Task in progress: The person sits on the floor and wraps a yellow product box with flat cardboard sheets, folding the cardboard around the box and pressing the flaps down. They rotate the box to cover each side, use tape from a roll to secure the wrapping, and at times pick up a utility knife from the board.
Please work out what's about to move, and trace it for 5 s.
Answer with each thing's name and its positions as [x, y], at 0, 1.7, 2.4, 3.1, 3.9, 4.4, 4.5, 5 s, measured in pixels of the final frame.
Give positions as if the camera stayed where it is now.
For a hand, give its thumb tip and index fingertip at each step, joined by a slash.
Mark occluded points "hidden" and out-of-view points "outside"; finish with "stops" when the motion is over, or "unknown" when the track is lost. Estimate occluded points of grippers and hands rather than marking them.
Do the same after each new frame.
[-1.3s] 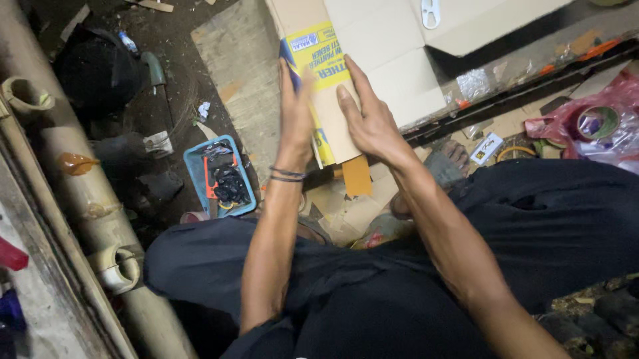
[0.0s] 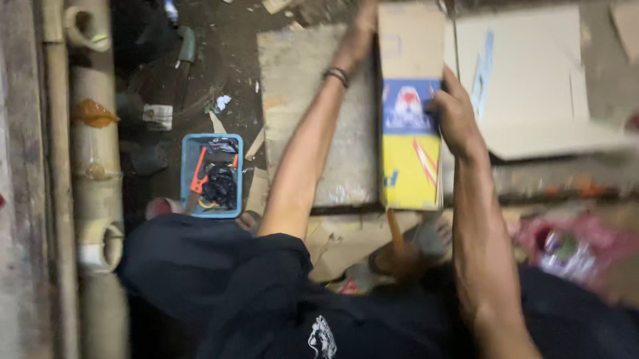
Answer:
yellow and blue printed cardboard box: [411, 105] [417, 106] [365, 137] [365, 137] [362, 140] stops
left hand: outside [366, 32]/[356, 10] [358, 93]/[328, 63] [356, 88]/[331, 60] [324, 3]/outside [311, 5]/[331, 7] [311, 6]/[338, 11] [363, 10]/[343, 22]
right hand: [432, 94]/[425, 67] [423, 76]/[421, 58] [384, 99]/[389, 66] [381, 71]/[387, 74] stops

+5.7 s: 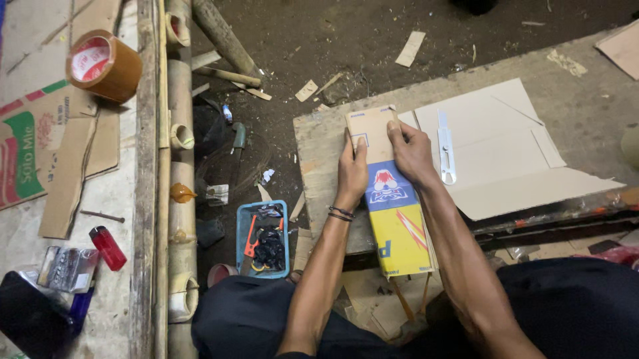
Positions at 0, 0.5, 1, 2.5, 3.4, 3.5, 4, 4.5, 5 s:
silver utility knife: [445, 149] [445, 149] [445, 149] [445, 149] [447, 170] [445, 159] [442, 143] [402, 134] [398, 143]
left hand: [361, 141]/[354, 127] [339, 135]/[351, 133] [347, 135]/[347, 128] [361, 133]/[353, 125] [396, 175]/[382, 145] stops
right hand: [390, 125]/[384, 125] [395, 132]/[383, 124] [392, 138]/[381, 129] [390, 136]/[387, 115] [424, 146]/[445, 139] [427, 152]/[448, 143] [430, 156]/[437, 147] [397, 157]/[398, 126] [397, 159]/[395, 136]

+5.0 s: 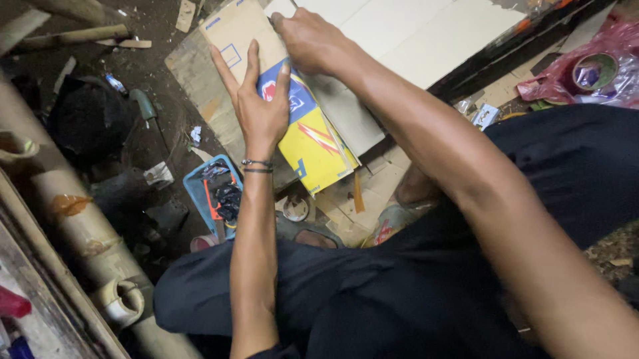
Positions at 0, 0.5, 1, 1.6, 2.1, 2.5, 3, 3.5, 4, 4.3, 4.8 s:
silver utility knife: [277, 27] [324, 105] [381, 155] [267, 8] [286, 47] [330, 124] [391, 183] outside outside stops
right hand: [294, 49]/[280, 20] [343, 127]/[327, 97] [410, 186]/[387, 137] [286, 34]/outside [301, 75]/[287, 35] [356, 140]/[335, 108] [421, 184]/[416, 159] outside [339, 136]/[360, 89] [312, 179]/[334, 83] [302, 188]/[307, 91]

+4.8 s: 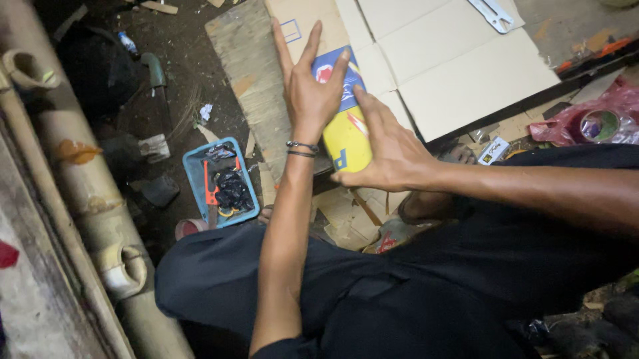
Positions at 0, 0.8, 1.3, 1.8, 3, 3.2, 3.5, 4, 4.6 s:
yellow and blue printed cardboard box: [329, 82] [353, 71] [372, 60] [380, 53] [355, 59] [353, 60] [347, 57] [349, 50] [340, 59]
left hand: [345, 56]/[319, 24] [364, 136]/[349, 111] [402, 115]/[358, 95] [453, 153]/[362, 100] [381, 144]/[349, 109] [380, 142]/[348, 110] [374, 139]/[345, 109] [349, 145]/[328, 116] [330, 88]/[294, 66]
right hand: [339, 180]/[362, 84] [397, 144]/[400, 70] [420, 102]/[408, 71] [432, 90]/[412, 80] [441, 104]/[400, 87] [444, 104]/[398, 96] [424, 95]/[393, 100] [411, 100]/[373, 98] [417, 92]/[376, 98]

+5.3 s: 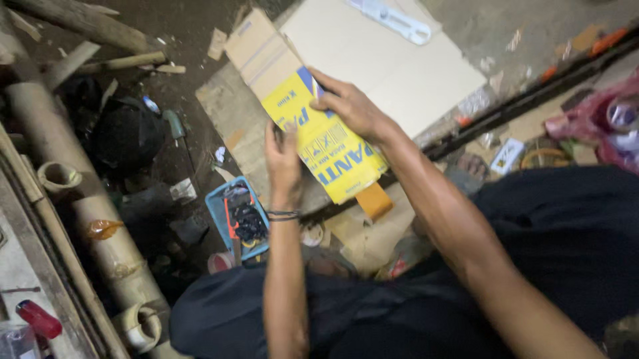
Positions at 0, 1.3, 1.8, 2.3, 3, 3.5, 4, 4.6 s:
yellow and blue printed cardboard box: [303, 110] [306, 120] [299, 112] [310, 96] [313, 90] [302, 103] [296, 106] [298, 110]
silver utility knife: [394, 20] [394, 20] [394, 20] [394, 20] [394, 20] [394, 20] [373, 11] [293, 32]
left hand: [286, 123]/[280, 108] [302, 37]/[290, 19] [306, 34]/[288, 20] [227, 30]/[187, 17] [303, 80]/[283, 71] [321, 101]/[291, 81] [316, 107]/[293, 88] [314, 108]/[291, 91]
right hand: [316, 104]/[306, 70] [285, 85]/[301, 59] [282, 75]/[289, 45] [296, 63]/[295, 67] [303, 55]/[299, 53] [291, 53]/[287, 66] [381, 30]/[401, 10] [305, 55]/[305, 25]

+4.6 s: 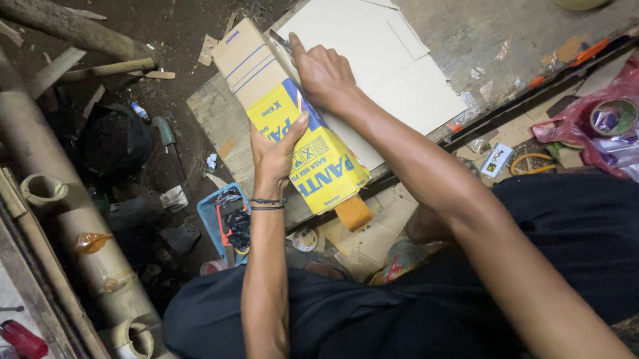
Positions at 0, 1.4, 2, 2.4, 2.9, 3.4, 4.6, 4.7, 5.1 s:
silver utility knife: [283, 42] [281, 47] [286, 64] [327, 127] [351, 161] [373, 189] [444, 19] [453, 42] [453, 42]
right hand: [296, 64]/[295, 34] [302, 68]/[291, 34] [300, 80]/[297, 62] [350, 150]/[337, 124] [385, 177]/[360, 150] [406, 225]/[383, 177] [432, 45]/[463, 2] [385, 75]/[406, 22] [278, 191]/[297, 113]

